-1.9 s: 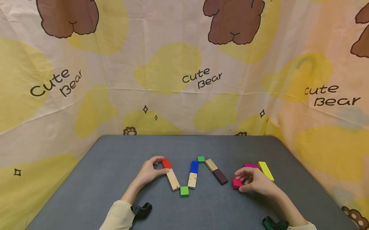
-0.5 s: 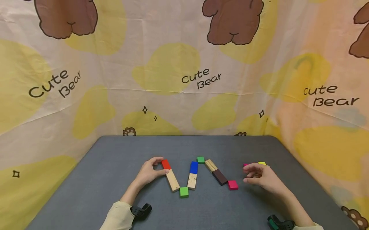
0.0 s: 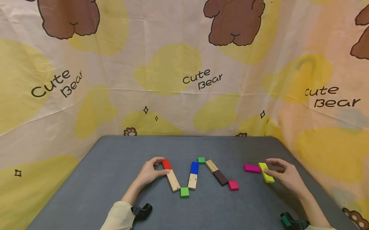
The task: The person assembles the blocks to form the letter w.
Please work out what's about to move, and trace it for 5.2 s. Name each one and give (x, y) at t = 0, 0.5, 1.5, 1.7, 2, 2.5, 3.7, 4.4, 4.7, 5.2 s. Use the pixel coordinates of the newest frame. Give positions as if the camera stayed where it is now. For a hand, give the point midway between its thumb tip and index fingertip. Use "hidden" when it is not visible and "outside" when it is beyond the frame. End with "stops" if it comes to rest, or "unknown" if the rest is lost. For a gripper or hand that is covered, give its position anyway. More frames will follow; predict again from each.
long yellow block: (266, 172) (265, 171) (264, 173) (265, 173) (265, 174) (265, 174) (261, 170) (242, 169) (241, 169) (240, 171)
right hand: (264, 165) (262, 170) (262, 175) (262, 175) (263, 175) (263, 176) (260, 170) (241, 169) (239, 168) (239, 171)

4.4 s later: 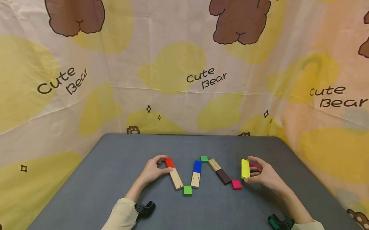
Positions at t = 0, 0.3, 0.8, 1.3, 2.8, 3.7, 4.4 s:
right hand: (245, 169) (242, 168) (242, 171) (241, 170) (241, 171) (257, 162) (255, 168)

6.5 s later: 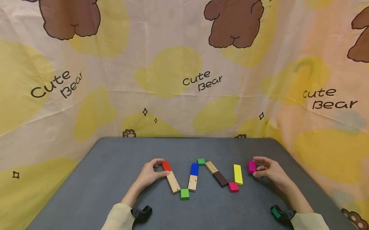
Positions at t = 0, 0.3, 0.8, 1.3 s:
magenta rectangular block: (252, 167) (244, 158) (238, 158) hidden
right hand: (251, 166) (243, 158) (237, 156) unknown

